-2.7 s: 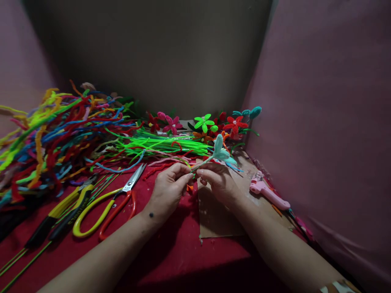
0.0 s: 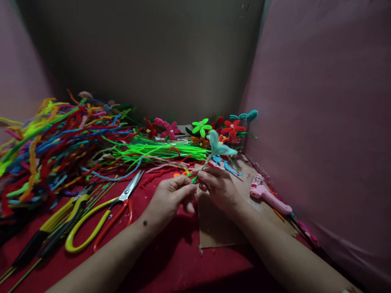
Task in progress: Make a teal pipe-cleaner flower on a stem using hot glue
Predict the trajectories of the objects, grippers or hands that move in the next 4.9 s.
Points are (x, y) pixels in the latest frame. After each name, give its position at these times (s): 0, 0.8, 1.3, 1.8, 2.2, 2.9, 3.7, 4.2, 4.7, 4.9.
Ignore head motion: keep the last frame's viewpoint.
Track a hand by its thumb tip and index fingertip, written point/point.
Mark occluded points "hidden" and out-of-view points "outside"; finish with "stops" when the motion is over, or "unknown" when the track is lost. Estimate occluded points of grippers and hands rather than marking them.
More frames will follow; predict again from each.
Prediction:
light teal pipe-cleaner flower on a stem: (216, 148) (215, 149) (218, 151) (216, 149) (220, 150) (224, 147) (236, 144) (234, 144) (220, 152) (218, 154)
green pipe-cleaner leaf: hidden hidden hidden hidden hidden (192, 177) (195, 173) (198, 167) (199, 152) (201, 152)
left hand: (198, 186)/(196, 194) (195, 185)/(198, 195) (199, 186)/(199, 193) (194, 182)/(197, 188) (195, 182)/(197, 189) (176, 169)/(175, 168) (182, 182)/(182, 187) (190, 184)/(186, 186) (199, 174)/(195, 173) (201, 176)/(197, 176)
right hand: (200, 175)/(197, 177) (199, 179)/(191, 174) (200, 176)/(194, 176) (202, 176)/(192, 173) (204, 175)/(196, 174) (213, 163)/(211, 167) (222, 159)/(218, 162) (220, 161)/(217, 165) (204, 173)/(204, 179) (202, 175)/(203, 181)

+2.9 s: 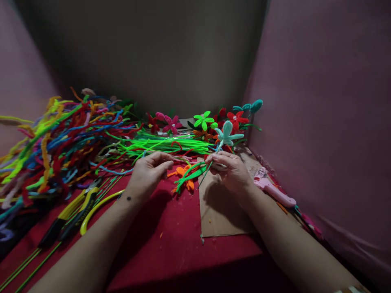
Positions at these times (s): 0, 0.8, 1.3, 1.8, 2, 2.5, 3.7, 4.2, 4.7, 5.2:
light teal pipe-cleaner flower on a stem: (224, 140) (236, 136) (234, 137) (219, 146) (217, 147) (214, 145) (214, 147) (211, 145) (214, 146) (223, 164)
green pipe-cleaner leaf: (192, 170) (196, 167) (197, 160) (197, 145) (200, 146) (200, 149) (202, 151) (198, 151) (200, 156) (213, 176)
left hand: (176, 163)/(176, 162) (183, 176)/(183, 180) (190, 177)/(186, 179) (199, 167)/(195, 167) (200, 169)/(197, 170) (203, 175)/(205, 174) (200, 177)/(203, 175) (195, 174)/(197, 176) (195, 175)/(198, 179) (197, 194)/(196, 202)
right hand: (213, 156)/(210, 160) (222, 152)/(218, 156) (220, 154)/(217, 158) (203, 166)/(204, 173) (202, 168)/(203, 174) (201, 170)/(203, 174) (200, 170)/(199, 183) (194, 174)/(191, 180) (197, 175)/(193, 171) (196, 191)/(192, 184)

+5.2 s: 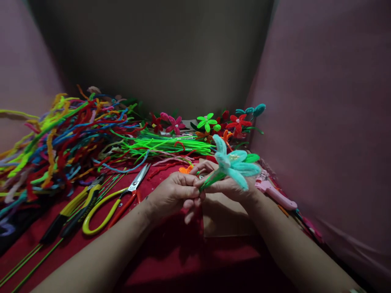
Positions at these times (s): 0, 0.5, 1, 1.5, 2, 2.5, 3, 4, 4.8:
light teal pipe-cleaner flower on a stem: (229, 164) (225, 151) (224, 148) (222, 139) (226, 153) (221, 142) (221, 144) (223, 140) (215, 137)
green pipe-cleaner leaf: (219, 176) (217, 162) (229, 162) (218, 151) (209, 154) (206, 154) (217, 157) (211, 143) (205, 152)
left hand: (203, 193)/(202, 200) (199, 178)/(204, 178) (201, 184)/(200, 191) (197, 177)/(199, 186) (199, 187)/(197, 200) (202, 181)/(202, 191) (201, 180)/(200, 191) (198, 176)/(197, 185) (200, 177)/(200, 188)
right hand: (202, 190)/(198, 183) (201, 175)/(200, 174) (202, 183)/(198, 177) (199, 174)/(200, 168) (200, 188)/(199, 182) (198, 179)/(195, 172) (200, 173)/(200, 169) (200, 171)/(198, 167) (199, 173)/(194, 171)

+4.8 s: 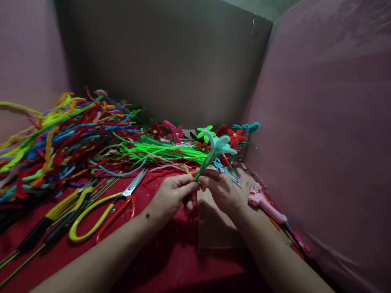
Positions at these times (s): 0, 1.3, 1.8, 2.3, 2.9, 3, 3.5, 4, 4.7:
light teal pipe-cleaner flower on a stem: (217, 148) (222, 144) (208, 143) (213, 156) (223, 147) (223, 147) (215, 141) (221, 147) (222, 145)
green pipe-cleaner leaf: (206, 161) (212, 148) (197, 153) (201, 162) (215, 158) (216, 158) (217, 151) (209, 155) (214, 156)
left hand: (200, 185)/(199, 195) (198, 184)/(197, 194) (189, 181)/(188, 186) (187, 186)/(188, 193) (198, 180)/(199, 186) (200, 178)/(200, 183) (199, 182)/(197, 187) (201, 183)/(197, 188) (201, 184)/(198, 189)
right hand: (200, 180)/(195, 178) (197, 178)/(195, 175) (189, 178)/(182, 176) (188, 179)/(184, 178) (201, 173)/(198, 175) (204, 170)/(200, 174) (202, 172)/(200, 178) (201, 179)/(198, 187) (202, 179)/(198, 184)

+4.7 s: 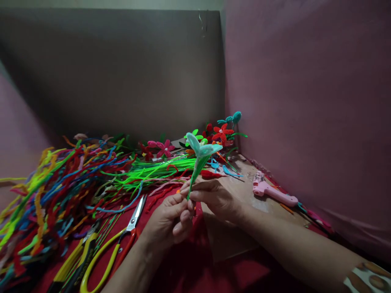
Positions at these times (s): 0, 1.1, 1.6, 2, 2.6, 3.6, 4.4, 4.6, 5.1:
left hand: (192, 199)/(192, 204) (192, 197)/(194, 203) (192, 196)/(193, 200) (193, 194)/(195, 200) (195, 195)/(194, 202) (197, 195)/(193, 191) (195, 194)/(195, 197) stops
right hand: (191, 194)/(188, 201) (190, 191)/(189, 199) (191, 193)/(184, 199) (192, 191)/(189, 197) (191, 190)/(192, 198) (194, 186)/(196, 191) (192, 188)/(194, 193) (191, 190)/(194, 197) (194, 192)/(195, 198)

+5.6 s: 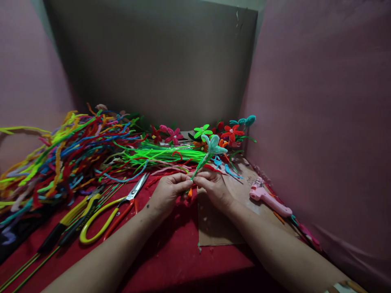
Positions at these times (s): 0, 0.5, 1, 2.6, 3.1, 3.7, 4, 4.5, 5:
light teal pipe-cleaner flower on a stem: (213, 148) (207, 144) (202, 140) (211, 146) (216, 148) (209, 144) (206, 143) (209, 138) (214, 143)
green pipe-cleaner leaf: (203, 162) (205, 156) (206, 150) (201, 158) (204, 159) (202, 157) (202, 155) (211, 148) (207, 149)
left hand: (196, 181)/(192, 186) (195, 182)/(197, 181) (194, 181)/(195, 179) (195, 184)/(196, 188) (194, 182)/(196, 183) (193, 180)/(194, 183) (194, 179)/(194, 181) (193, 182)/(198, 177) (194, 187)/(195, 181)

